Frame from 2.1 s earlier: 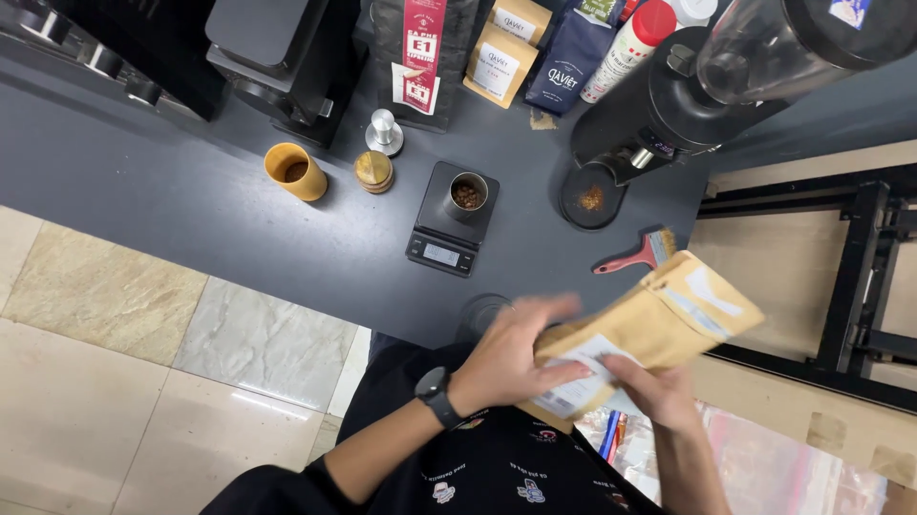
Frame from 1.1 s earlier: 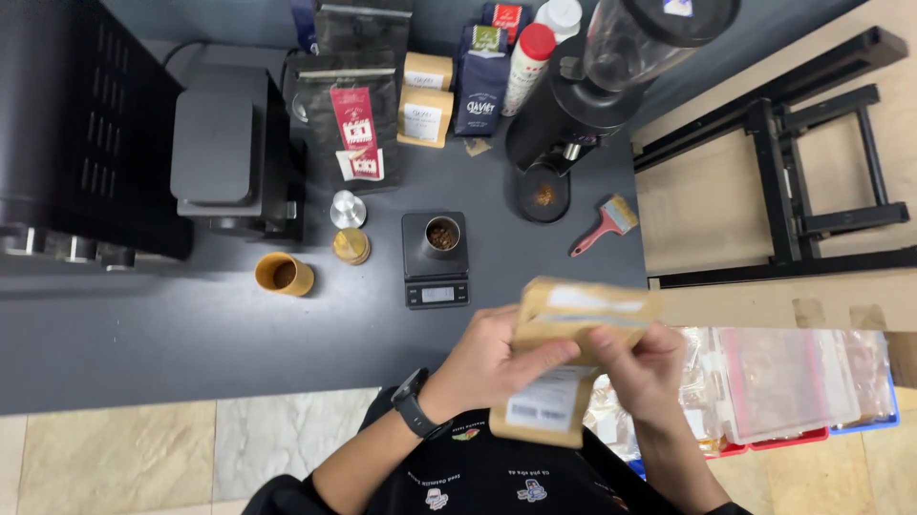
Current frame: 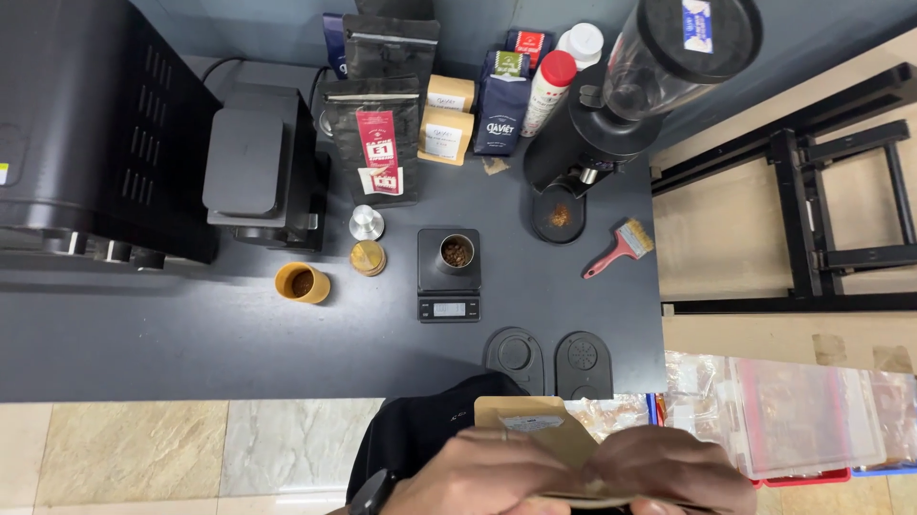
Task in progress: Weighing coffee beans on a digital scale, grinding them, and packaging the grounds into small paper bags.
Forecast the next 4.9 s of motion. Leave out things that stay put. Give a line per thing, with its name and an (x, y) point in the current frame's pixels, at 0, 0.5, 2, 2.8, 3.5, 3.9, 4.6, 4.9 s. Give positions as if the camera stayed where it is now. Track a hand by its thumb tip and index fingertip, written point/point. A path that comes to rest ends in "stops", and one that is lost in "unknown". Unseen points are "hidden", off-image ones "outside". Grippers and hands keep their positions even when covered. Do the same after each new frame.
kraft paper coffee bag with white label: (542, 441) (538, 428) (443, 171) stops
small steel dosing cup: (456, 253) (456, 253) (456, 253) (502, 258) (711, 202) (786, 141) (821, 131) (615, 249)
left hand: (560, 509)/(579, 491) outside/(575, 506) (419, 328)/(426, 306) (455, 391)/(456, 356) (704, 155)/(724, 57) (737, 96)/outside (738, 84)/outside (720, 90)/outside
right hand: (655, 504)/(628, 500) outside/(591, 507) (475, 195)/(481, 159) (481, 274)/(501, 257) (674, 218)/(705, 200) (746, 167)/(782, 137) (767, 158)/(806, 128) (601, 266)/(611, 239)

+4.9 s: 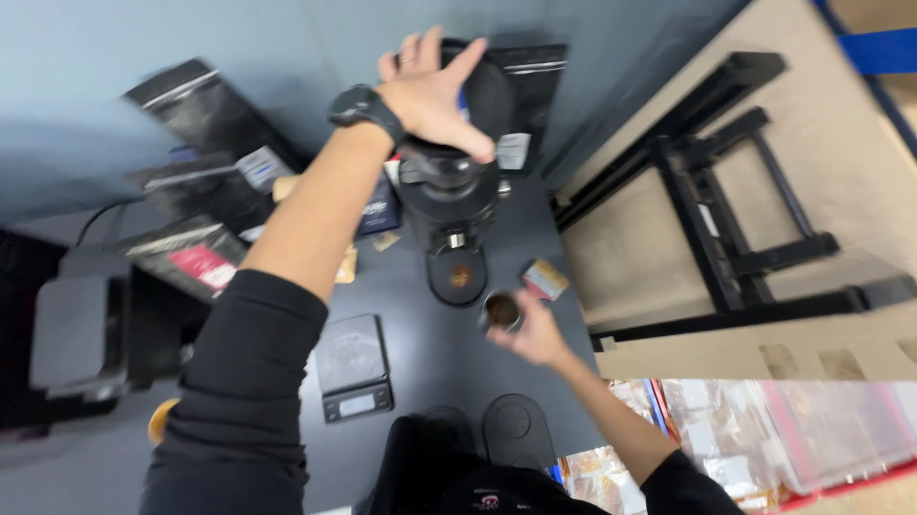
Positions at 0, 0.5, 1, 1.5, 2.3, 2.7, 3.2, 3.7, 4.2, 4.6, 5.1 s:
small steel dosing cup: (500, 312) (456, 343) stops
left hand: (482, 163)/(481, 40) (465, 400)/(467, 394) (425, 476)/(421, 459) (441, 463)/(438, 439) (443, 458)/(439, 431) (443, 461)/(440, 434) (444, 463)/(441, 433) (444, 467)/(439, 434) stops
right hand: (492, 331)/(500, 299) (501, 332)/(493, 314) (533, 165)/(523, 182) (507, 168)/(506, 191) (522, 159)/(502, 178) (500, 176)/(501, 186) (501, 181)/(500, 186) (504, 179)/(502, 187) (504, 185)/(500, 184) (501, 175)/(505, 187) (501, 176)/(502, 187)

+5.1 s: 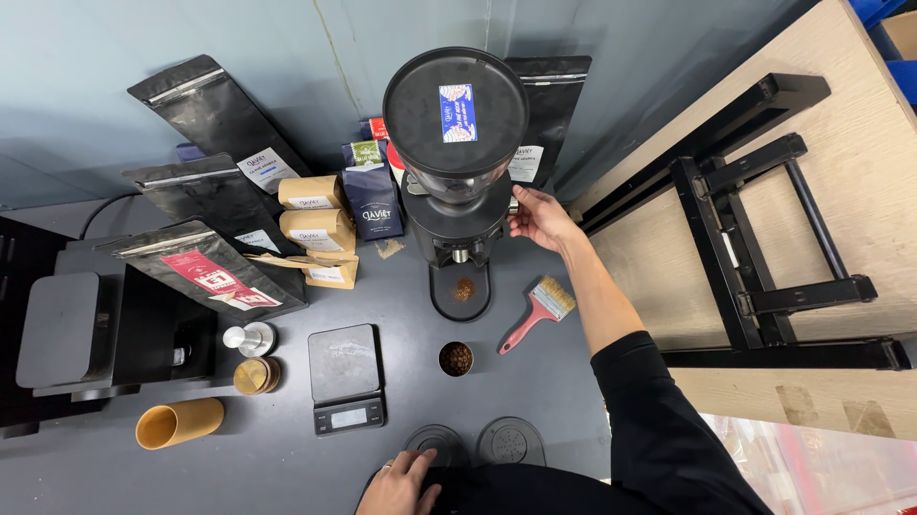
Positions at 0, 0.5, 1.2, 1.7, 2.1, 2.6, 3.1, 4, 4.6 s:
small steel dosing cup: (456, 358) (456, 358) (456, 358) (456, 358) (456, 358) (456, 358) (456, 358) (458, 354) (604, 159)
left hand: (435, 489)/(431, 449) (433, 492)/(423, 445) (429, 467)/(419, 425) (425, 459)/(415, 418) (421, 452)/(407, 410) (417, 421)/(410, 380) (424, 401)/(420, 360) (494, 155)/(481, 20) (496, 182)/(503, 43)
right hand: (512, 188)/(513, 198) (515, 185)/(511, 197) (511, 188)/(510, 201) (510, 186)/(508, 200) (524, 185)/(512, 196) (520, 334)/(511, 300) (537, 206)/(533, 207) (443, 370)/(460, 338) (568, 185)/(606, 145)

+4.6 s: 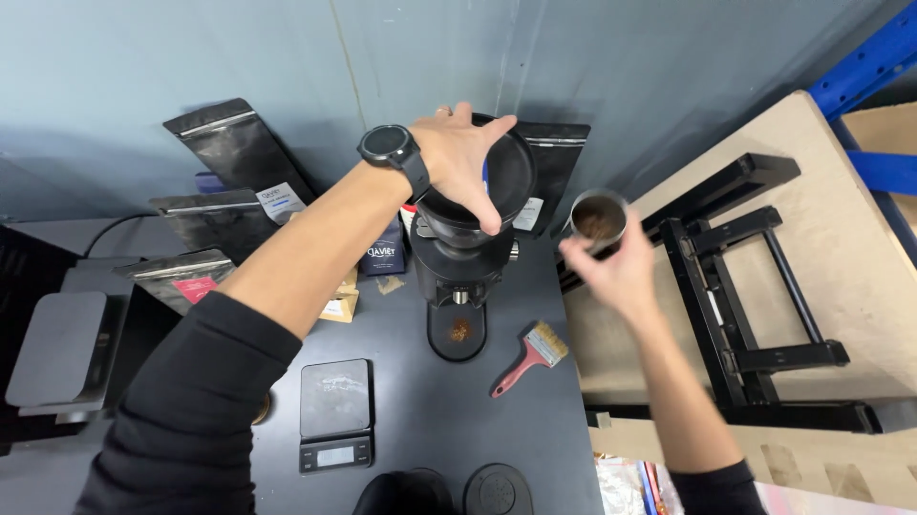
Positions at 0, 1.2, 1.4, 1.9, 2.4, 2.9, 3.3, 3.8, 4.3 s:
small steel dosing cup: (596, 223) (601, 181) (573, 278) (487, 328) (485, 328) (465, 319) (459, 304) stops
left hand: (499, 240)/(510, 118) (491, 231)/(500, 107) (509, 240)/(505, 121) (497, 222)/(500, 112) (498, 231)/(500, 122) (494, 240)/(503, 125) (528, 232)/(517, 93) (438, 297)/(449, 262) (438, 285)/(444, 256)
right hand: (563, 243)/(599, 210) (615, 204)/(619, 170) (573, 303)/(587, 266) (486, 358)/(498, 328) (479, 358)/(492, 332) (449, 333)/(474, 320) (444, 315)/(464, 302) stops

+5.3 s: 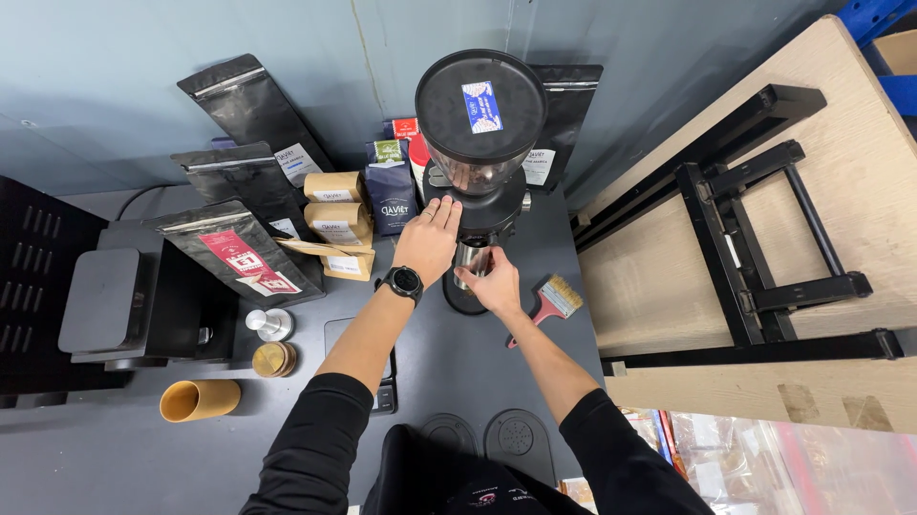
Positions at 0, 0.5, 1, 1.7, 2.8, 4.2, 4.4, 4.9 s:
left hand: (452, 241)/(459, 205) (447, 237)/(457, 204) (448, 236)/(458, 203) (395, 148)/(415, 149) (534, 151)/(493, 71) (486, 271)/(458, 251) stops

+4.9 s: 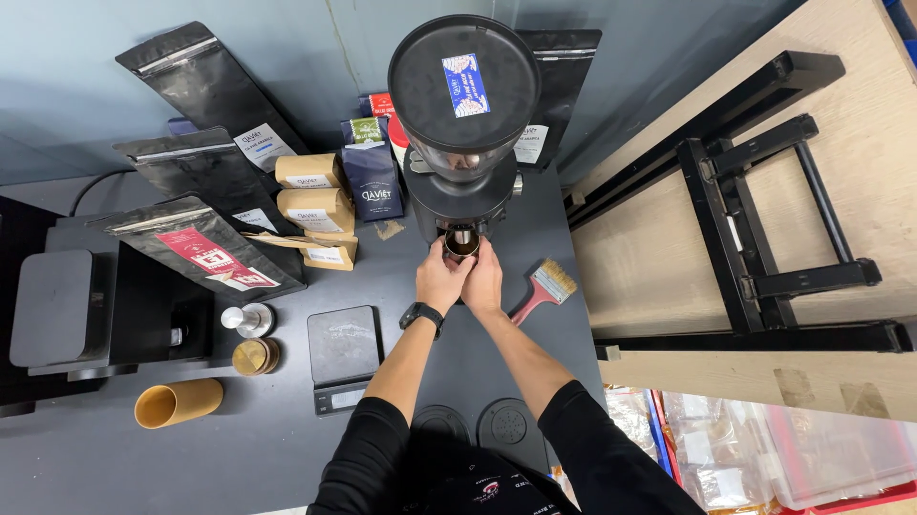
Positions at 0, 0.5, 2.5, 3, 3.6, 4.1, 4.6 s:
right hand: (447, 261)/(476, 235) (450, 264)/(476, 241) (445, 258)/(471, 243) (450, 256)/(468, 255) (445, 258)/(473, 236) (449, 258)/(475, 233) (460, 247)/(511, 189)

